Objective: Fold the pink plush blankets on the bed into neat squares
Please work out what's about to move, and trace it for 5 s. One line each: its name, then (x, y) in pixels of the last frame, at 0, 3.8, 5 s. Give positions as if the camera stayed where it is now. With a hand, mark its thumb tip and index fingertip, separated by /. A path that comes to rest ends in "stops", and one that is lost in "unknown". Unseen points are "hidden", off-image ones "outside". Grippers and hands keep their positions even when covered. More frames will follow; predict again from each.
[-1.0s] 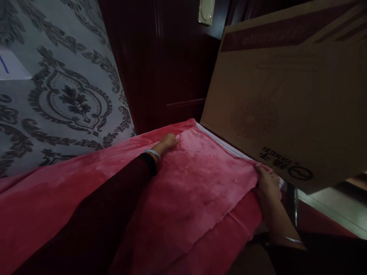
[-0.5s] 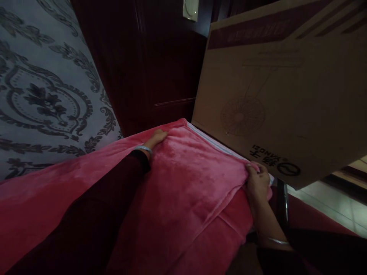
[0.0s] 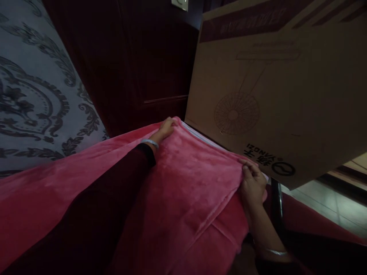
pink plush blanket: (149, 206) outside (77, 236)
left hand: (173, 123)/(179, 123) outside unknown
right hand: (244, 165)/(238, 161) (241, 169)/(242, 157) (194, 140)/(195, 140)

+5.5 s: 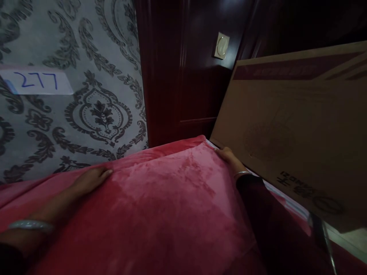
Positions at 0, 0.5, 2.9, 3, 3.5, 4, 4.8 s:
pink plush blanket: (132, 222) (138, 220) (123, 223) (116, 226) (118, 213) (126, 201) (92, 245)
left hand: (114, 170)/(110, 176) (119, 164)/(114, 170) (138, 178)/(136, 176) (156, 202)/(161, 186) (222, 255)/(224, 238) (239, 230)/(241, 231) outside/(193, 272)
right hand: (213, 150)/(216, 154) (212, 147)/(214, 147) (249, 176)/(254, 183) (253, 178)/(257, 183) (257, 180)/(259, 185) (258, 179)/(259, 184) unknown

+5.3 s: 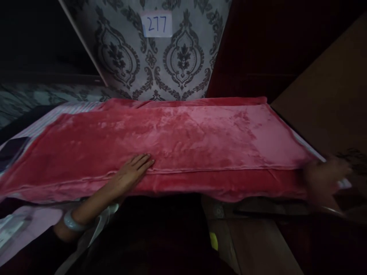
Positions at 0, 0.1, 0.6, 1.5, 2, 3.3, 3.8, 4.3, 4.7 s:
pink plush blanket: (161, 141) (161, 141) (161, 141) (161, 141) (161, 141) (147, 143) (151, 143) (175, 144) (182, 140)
left hand: (145, 170)/(154, 162) (140, 171)/(150, 164) (140, 178)/(144, 173) (127, 179)/(130, 162) (111, 190)/(116, 173) outside/(13, 203) outside (107, 143)/(109, 141) (136, 167)/(139, 166)
right hand: (309, 155)/(309, 145) (285, 156)/(284, 146) (166, 176)/(162, 165) (144, 174)/(143, 160) (144, 178)/(138, 168) (125, 185)/(116, 173) (120, 186)/(114, 172) (144, 128)/(137, 129) (141, 133)/(142, 125)

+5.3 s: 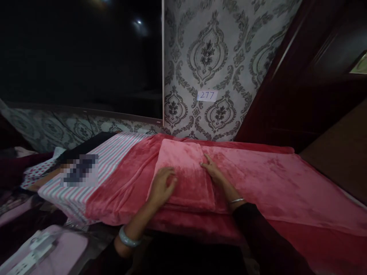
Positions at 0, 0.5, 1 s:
left hand: (174, 179)/(177, 177) (161, 178)/(157, 171) (162, 178)/(158, 173)
right hand: (201, 165)/(202, 154) (201, 156)/(200, 147) (204, 179)/(207, 164)

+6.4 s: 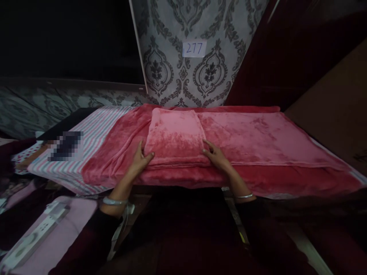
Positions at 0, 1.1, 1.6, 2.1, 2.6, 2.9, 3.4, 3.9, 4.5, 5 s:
left hand: (154, 153)/(144, 137) (175, 155)/(177, 143) (180, 138)/(179, 127) (179, 139)/(178, 128) (171, 140)/(166, 130) (176, 126)/(170, 118) (176, 128)/(172, 120) (175, 121)/(170, 115) (175, 123)/(169, 116) (165, 119)/(160, 115)
right hand: (203, 150)/(201, 140) (186, 157)/(187, 144) (188, 158)/(186, 146) (190, 134)/(189, 125) (185, 138)/(187, 128) (185, 138)/(187, 128) (195, 118)/(195, 114) (190, 116)/(187, 112) (182, 119)/(184, 113) (184, 121)/(186, 116)

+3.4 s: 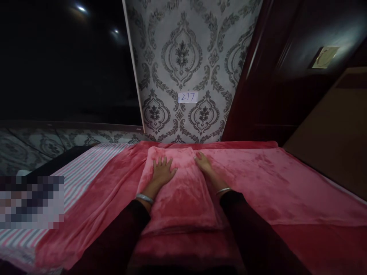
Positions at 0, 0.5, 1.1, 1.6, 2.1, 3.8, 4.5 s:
pink plush blanket: (224, 182) (224, 182) (224, 182) (224, 182) (224, 182) hidden (208, 175)
left hand: (176, 169)/(171, 159) (174, 160)/(169, 154) (174, 162)/(168, 154) (164, 158)/(159, 153) (172, 192)/(171, 175) (223, 189)/(226, 177) (220, 176)/(219, 168)
right hand: (195, 157)/(196, 151) (190, 154)/(187, 149) (182, 158)/(184, 151) (184, 160)/(186, 154) (186, 186)/(187, 172) unknown

